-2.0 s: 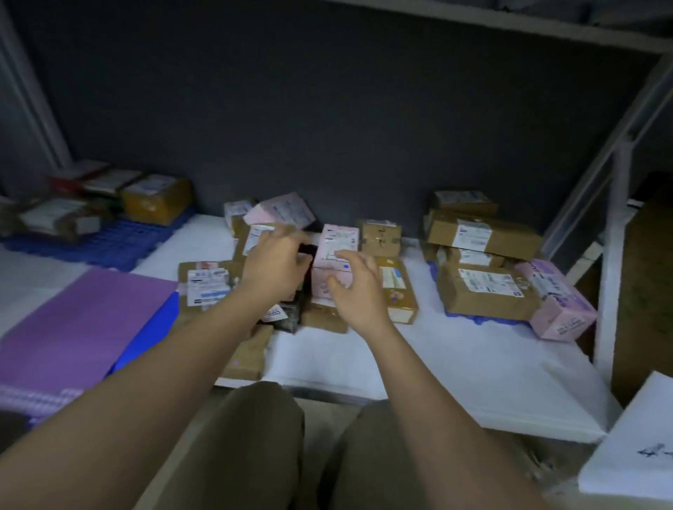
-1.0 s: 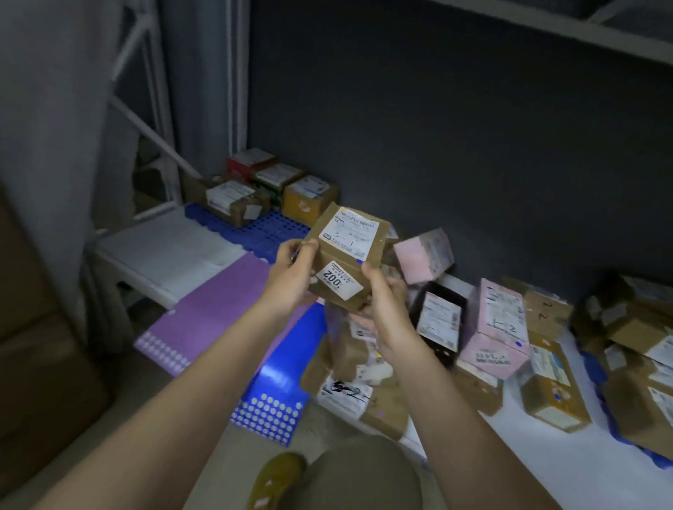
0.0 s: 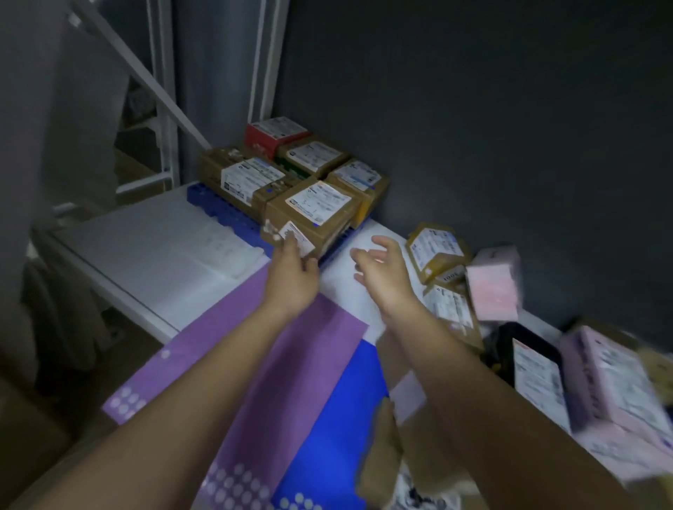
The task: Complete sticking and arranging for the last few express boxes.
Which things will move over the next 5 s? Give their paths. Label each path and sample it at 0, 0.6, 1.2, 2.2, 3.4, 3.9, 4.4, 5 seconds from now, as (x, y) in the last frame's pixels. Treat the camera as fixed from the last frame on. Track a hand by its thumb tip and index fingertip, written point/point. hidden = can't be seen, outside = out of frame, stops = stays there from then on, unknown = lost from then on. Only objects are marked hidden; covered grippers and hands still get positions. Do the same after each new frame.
long brown box with white and red tape: (415, 405) (440, 385) (445, 345) (337, 147) (324, 137) stops
black box marked 2-1: (529, 376) (529, 376) (529, 376) hidden hidden (534, 386) (620, 418) outside
left hand: (316, 259)/(299, 234) (437, 400)/(428, 363) (452, 382)/(429, 359) (322, 166)/(323, 143) (373, 226)/(365, 212) (515, 415)/(493, 387) (642, 435)/(532, 382) outside
right hand: (351, 248)/(365, 239) (447, 471)/(499, 384) (517, 425)/(557, 359) (375, 141)/(381, 149) (402, 251)/(411, 228) (501, 429)/(575, 410) outside outside

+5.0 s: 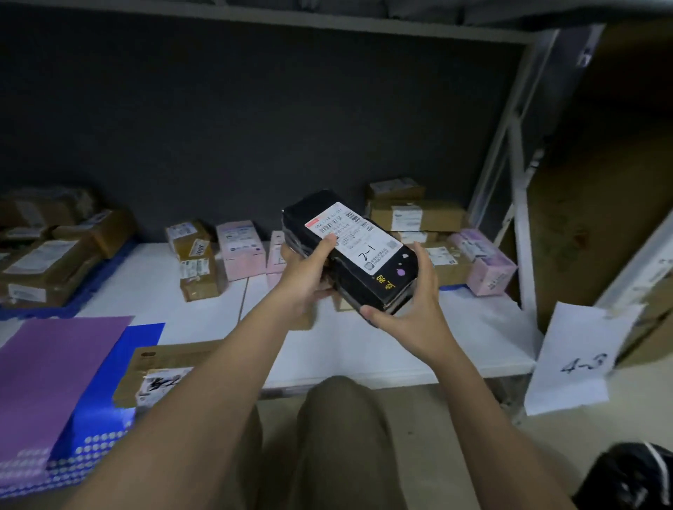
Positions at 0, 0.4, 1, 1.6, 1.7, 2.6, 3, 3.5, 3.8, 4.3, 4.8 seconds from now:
black box marked 2-1: (350, 250) (481, 258) (431, 239) (425, 242) stops
flat brown box with scribbled label: (173, 375) (173, 375) (173, 375) (173, 375) (173, 375) (191, 365) (315, 298) (469, 258) (430, 207) (415, 210) (417, 214)
left hand: (336, 236)/(302, 236) (452, 240)/(441, 238) (410, 249)/(378, 226) (375, 277)/(363, 260) (341, 288)/(341, 276) (167, 393)/(163, 356) (271, 316)/(279, 286) (436, 250)/(439, 224) (419, 213)/(411, 195) (379, 228)/(374, 216) (299, 280)/(304, 268)
right hand: (362, 307)/(411, 242) (478, 291)/(528, 266) (460, 261)/(471, 230) (412, 289)/(425, 265) (383, 299)/(389, 275) (207, 392)/(211, 332) (309, 314)/(336, 270) (480, 263)/(511, 242) (433, 212)/(460, 201) (412, 224)/(430, 209) (328, 301)/(366, 272)

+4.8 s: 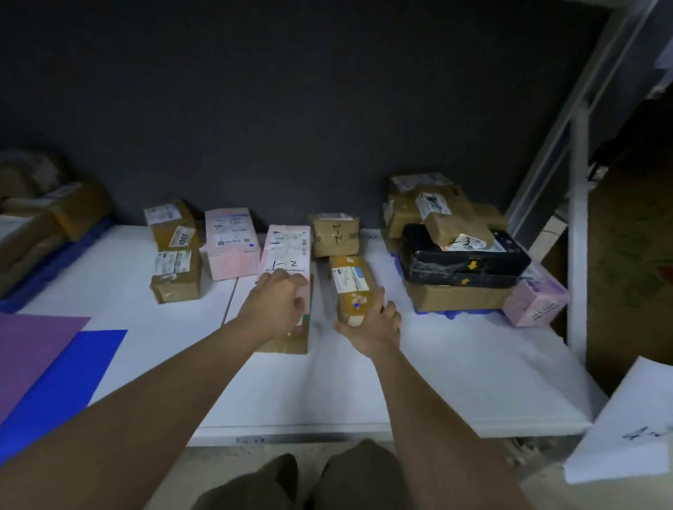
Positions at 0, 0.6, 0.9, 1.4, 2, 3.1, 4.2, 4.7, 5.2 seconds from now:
yellow-brown box with blue dot: (353, 288) (323, 290) (21, 298) outside outside outside outside outside outside
pink contact lenses box: (286, 261) (286, 261) (286, 261) (286, 261) (286, 261) (232, 241) outside outside outside
left hand: (297, 296)/(305, 278) (278, 296)/(286, 299) (46, 291)/(91, 286) outside outside (175, 255)/(172, 248) outside outside outside
right hand: (332, 321)/(382, 287) (302, 340)/(369, 286) (2, 396)/(107, 267) outside outside/(25, 182) (196, 289)/(246, 238) outside outside outside

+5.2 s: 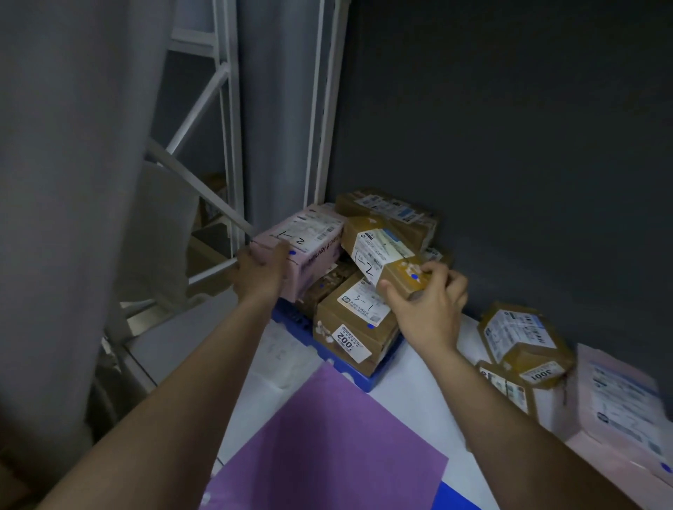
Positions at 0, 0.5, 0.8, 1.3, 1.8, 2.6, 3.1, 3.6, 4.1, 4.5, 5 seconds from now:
small brown box with purple dot: (507, 391) (507, 391) (507, 391) (506, 407) outside hidden hidden hidden hidden hidden hidden
left hand: (287, 233)/(257, 247) (307, 249)/(264, 236) (348, 293)/(309, 253) (465, 394)/(434, 362) outside unknown
right hand: (385, 283)/(421, 266) (397, 287)/(427, 255) (439, 347)/(476, 312) (488, 464)/(557, 398) outside unknown

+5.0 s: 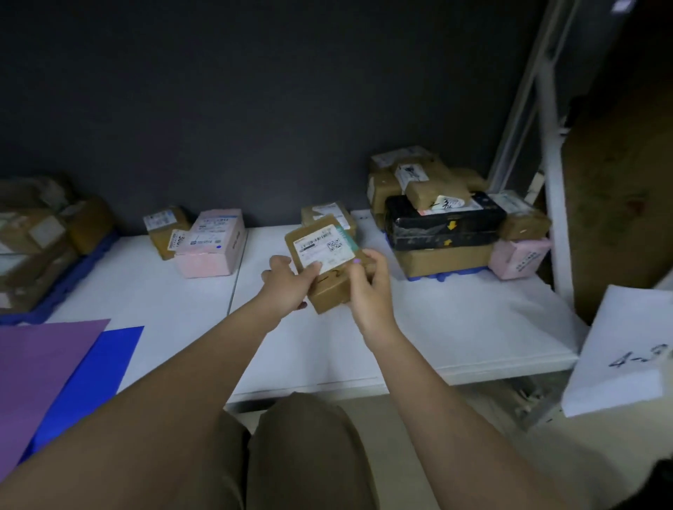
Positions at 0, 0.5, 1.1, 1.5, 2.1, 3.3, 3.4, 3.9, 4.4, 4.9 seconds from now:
flat brown box with teal-edged label: (328, 261) (450, 189) (436, 149) (421, 145) (411, 147) stops
squarish brown box marked 2-2: (329, 218) (329, 218) (329, 218) (329, 218) (329, 218) (342, 260) (356, 259) (450, 157) (437, 154) (447, 157)
left hand: (317, 259)/(289, 256) (445, 191)/(406, 185) (400, 141)/(377, 145) (391, 146)/(363, 151) (353, 208)/(350, 209) (311, 244)/(297, 239) (332, 236)/(313, 234) (425, 149)/(402, 159) (411, 162)/(400, 153) (352, 210)/(344, 205)
right hand: (350, 261)/(354, 249) (468, 203)/(510, 193) (443, 154)/(454, 142) (442, 153)/(450, 143) (387, 214)/(386, 200) (334, 295)/(369, 246) (356, 299)/(394, 241) (476, 174)/(493, 134) (463, 161)/(471, 154) (405, 239)/(409, 221)

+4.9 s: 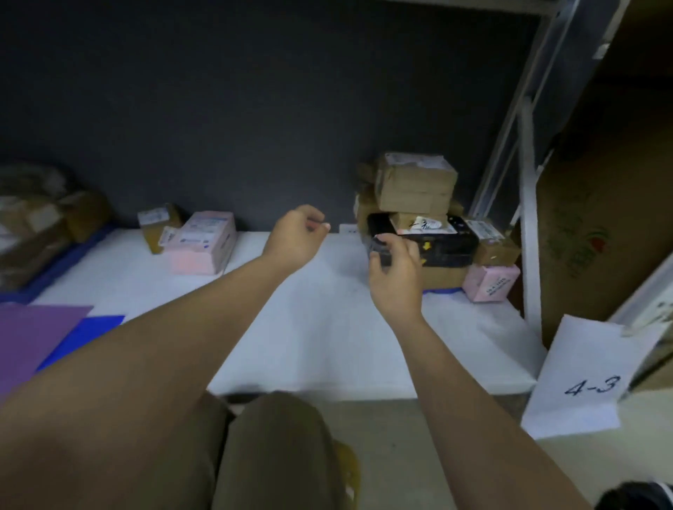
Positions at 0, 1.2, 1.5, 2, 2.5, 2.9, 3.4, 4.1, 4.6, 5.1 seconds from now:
pink Mine Took box: (201, 242) (206, 236) (213, 234) (138, 276) outside outside outside outside outside outside
small brown box with 3001 sticker: (160, 227) (160, 227) (160, 227) (160, 227) (160, 227) (160, 227) (160, 227) (152, 230) (152, 244) (99, 259)
left hand: (327, 223)/(321, 218) (103, 273)/(106, 265) (104, 278)/(113, 270) (63, 260)/(84, 280) outside outside outside outside (10, 256)/(0, 229) outside
right hand: (373, 255)/(379, 238) (145, 260)/(186, 235) (164, 252)/(200, 228) (82, 302)/(102, 241) outside outside outside/(19, 202) (101, 246)/(119, 213) (102, 253)/(130, 227) (14, 308)/(39, 231)

